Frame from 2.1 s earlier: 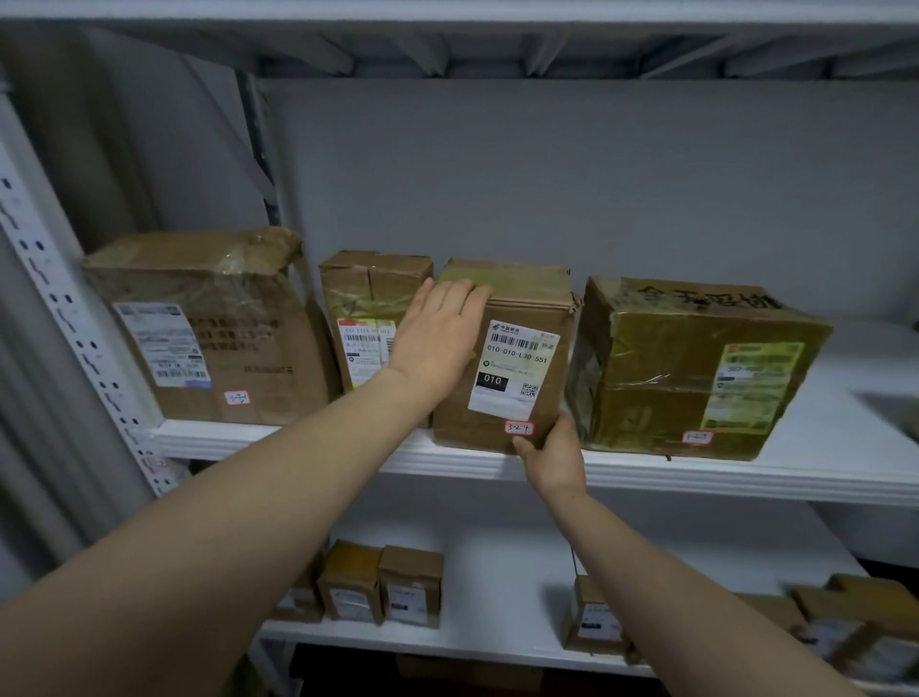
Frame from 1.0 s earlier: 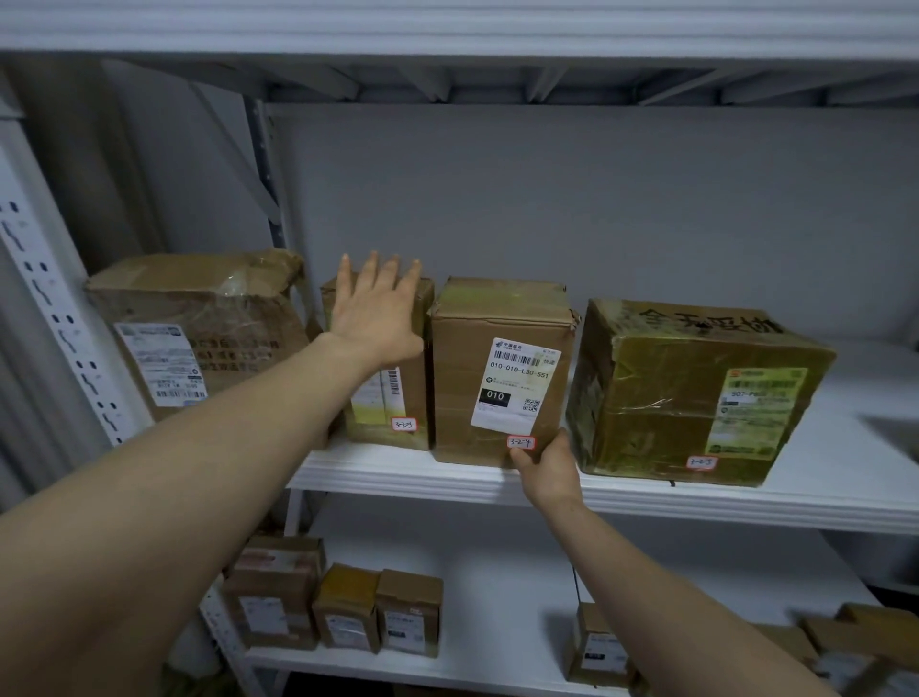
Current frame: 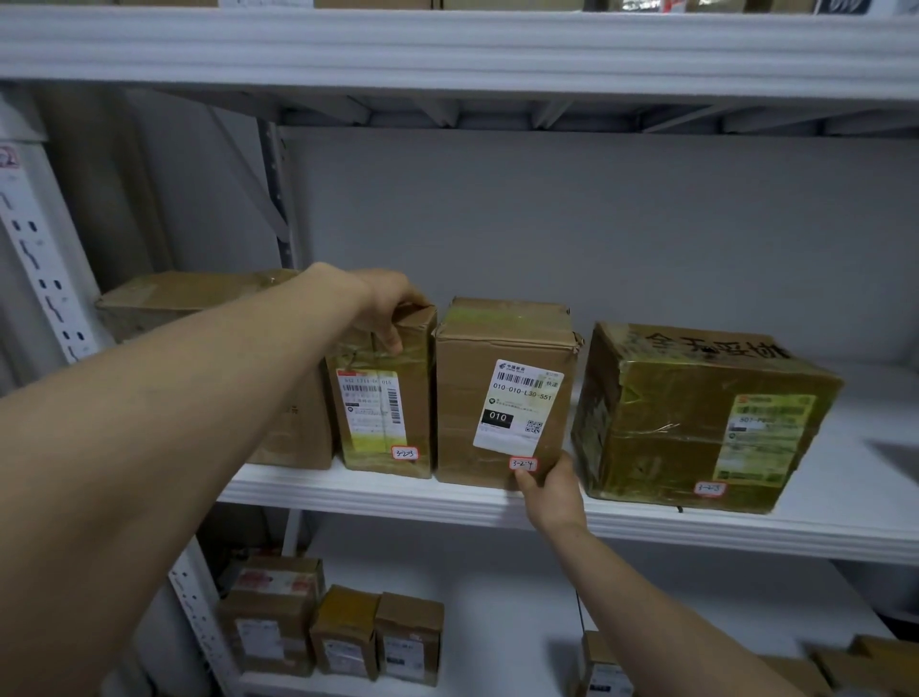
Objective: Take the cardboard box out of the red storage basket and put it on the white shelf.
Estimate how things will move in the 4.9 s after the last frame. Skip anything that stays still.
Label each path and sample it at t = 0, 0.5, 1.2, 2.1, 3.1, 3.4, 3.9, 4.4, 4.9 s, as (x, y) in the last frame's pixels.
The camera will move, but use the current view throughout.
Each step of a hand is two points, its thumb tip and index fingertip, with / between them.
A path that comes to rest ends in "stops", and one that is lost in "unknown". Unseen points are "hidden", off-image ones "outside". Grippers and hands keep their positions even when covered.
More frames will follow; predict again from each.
left hand: (398, 352)/(427, 307) (393, 355)/(426, 291) (369, 389)/(373, 283) outside unknown
right hand: (517, 467)/(540, 453) (517, 468)/(545, 457) (475, 504)/(507, 473) outside outside outside outside unknown

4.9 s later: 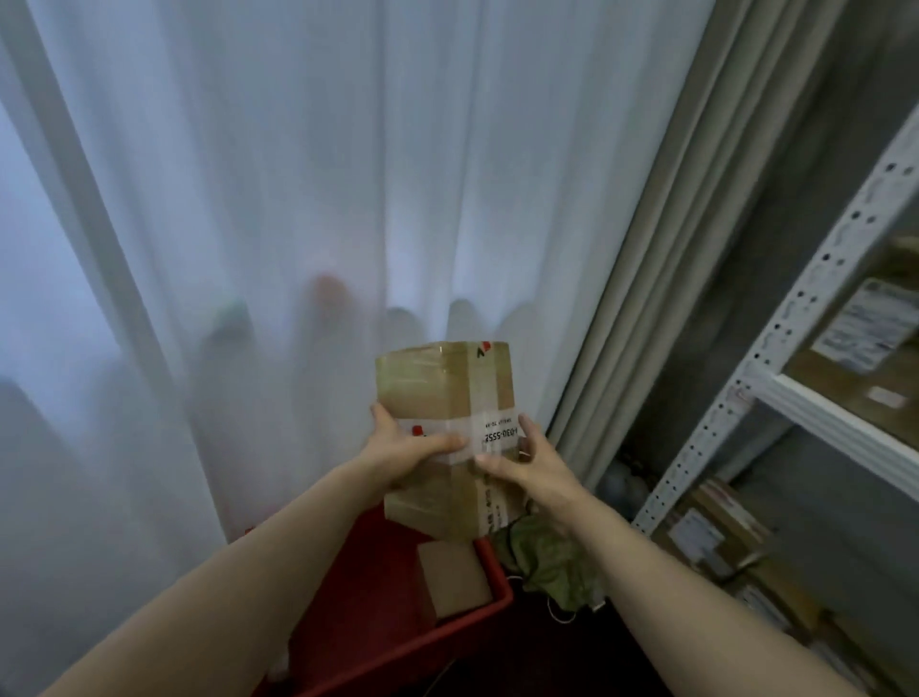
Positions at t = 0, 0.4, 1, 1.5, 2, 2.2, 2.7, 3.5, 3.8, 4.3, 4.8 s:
cardboard box with white printed tape and green-edged label: (449, 438) (610, 455) (712, 422) (796, 450) (801, 475) (870, 500) outside outside outside outside outside
left hand: (473, 436)/(398, 403) (578, 452)/(559, 422) (718, 438)/(607, 410) (726, 479)/(691, 428) (719, 476)/(700, 404) (774, 485)/(757, 413) outside outside outside outside outside
right hand: (471, 458)/(505, 420) (645, 503)/(605, 471) (720, 493)/(737, 438) (863, 533)/(791, 494) (876, 509)/(834, 459) outside/(890, 478) outside outside outside outside outside

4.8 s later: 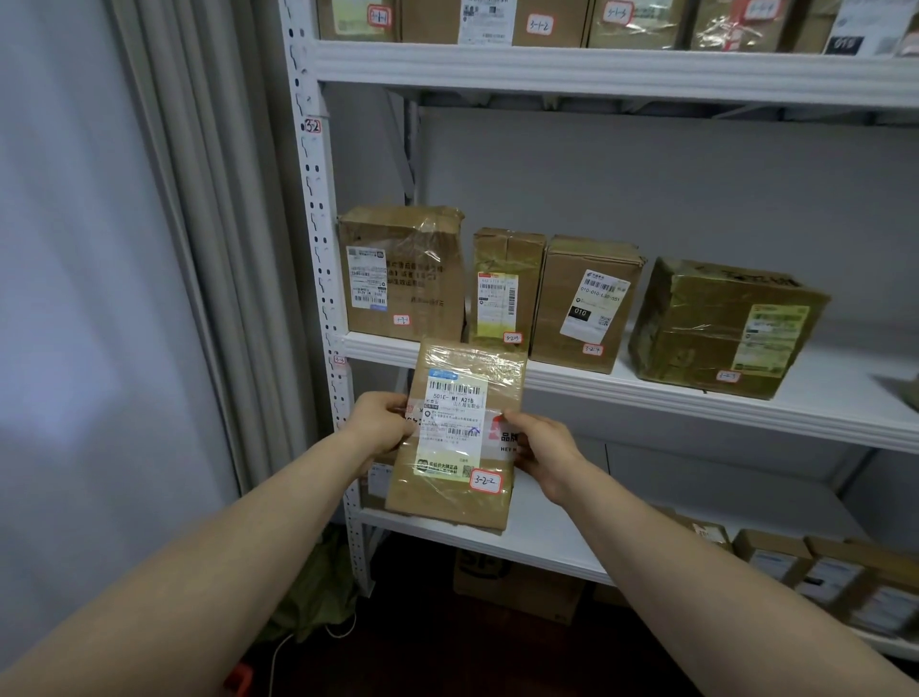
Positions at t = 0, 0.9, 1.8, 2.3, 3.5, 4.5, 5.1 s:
brown cardboard box with white 010 label and yellow-taped top: (584, 305) (584, 305) (584, 305) (584, 305) (594, 298) (612, 302) (637, 304)
wide yellow-taped box with black characters: (725, 329) (725, 329) (725, 329) (725, 329) (725, 329) (735, 320) (766, 322)
cardboard box with white printed tape and green-edged label: (459, 435) (439, 465) (442, 446) (440, 432) (516, 353) (529, 339) (536, 338)
left hand: (412, 434)/(421, 409) (412, 407)/(406, 409) (402, 351)/(398, 371) (401, 359)/(391, 333) (515, 342)/(509, 275) (534, 312)/(523, 272) (542, 313)/(533, 276)
right hand: (504, 417)/(497, 422) (461, 424)/(493, 401) (467, 407)/(486, 382) (454, 417)/(499, 347) (580, 271)/(591, 236) (627, 277)/(608, 247) (645, 279)/(635, 248)

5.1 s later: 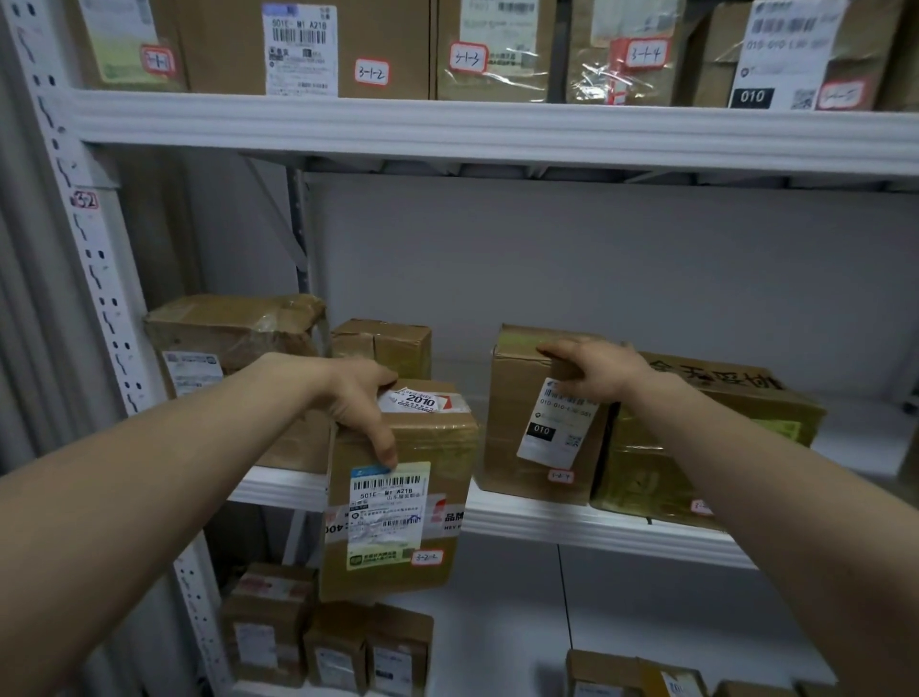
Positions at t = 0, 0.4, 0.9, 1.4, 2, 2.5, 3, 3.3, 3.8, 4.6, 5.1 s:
brown cardboard box with white 010 label and yellow-taped top: (547, 417) (565, 410) stops
narrow yellow-taped cardboard box: (382, 356) (382, 356) (421, 400) (455, 412) (486, 411) (497, 413) (499, 423) stops
wide yellow-taped box with black characters: (711, 438) (731, 399) stops
cardboard box with white printed tape and green-edged label: (398, 492) (346, 486) (312, 463) (345, 408) (361, 402) (379, 392) (389, 398) (382, 397) (377, 386) (388, 400) (370, 402)
left hand: (397, 460)/(401, 390) (338, 453)/(353, 381) (298, 432)/(310, 349) (339, 392)/(350, 317) (359, 384)/(368, 308) (376, 372)/(379, 306) (383, 380)/(390, 330) (377, 379)/(384, 326) (315, 326)/(310, 296) (302, 341)/(304, 295) (300, 347)/(306, 294)
right hand: (553, 384)/(540, 342) (414, 350)/(422, 301) (415, 350)/(400, 319) (458, 357)/(437, 322) (495, 360)/(471, 324) (501, 365)/(480, 329) (432, 312)/(426, 300) (402, 363)/(401, 307) (395, 361)/(387, 310) (388, 383)/(396, 335) (378, 377)/(378, 333)

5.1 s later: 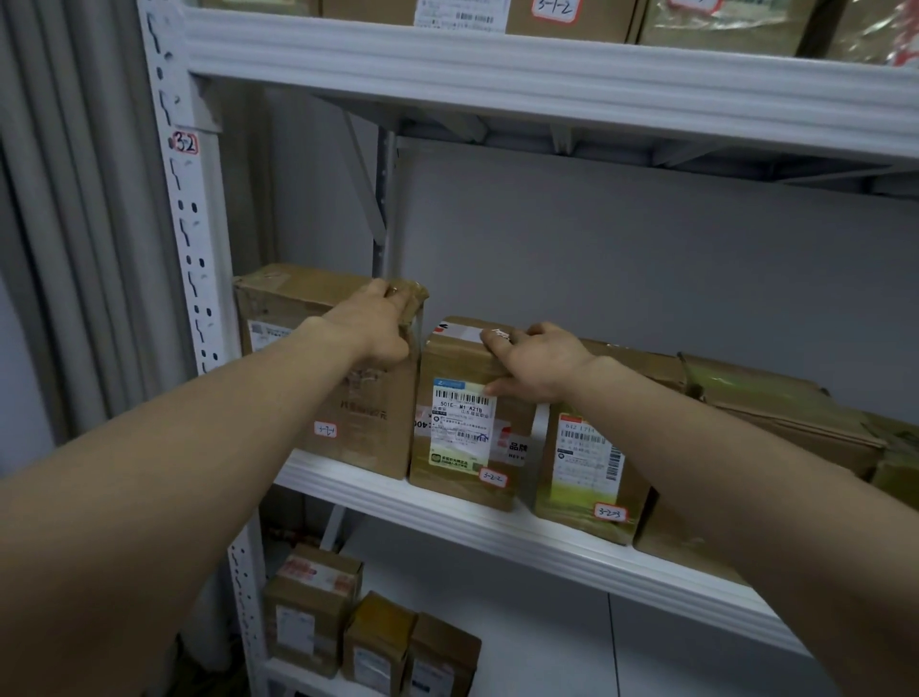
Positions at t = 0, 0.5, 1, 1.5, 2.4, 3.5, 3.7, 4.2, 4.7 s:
left hand: (397, 340)/(408, 277) (389, 337)/(404, 276) (444, 336)/(467, 274) (497, 388)/(532, 336) (475, 401)/(495, 329) unknown
right hand: (481, 386)/(482, 332) (482, 399)/(479, 329) (518, 377)/(543, 295) (585, 410)/(580, 336) (496, 415)/(491, 333) outside outside outside outside

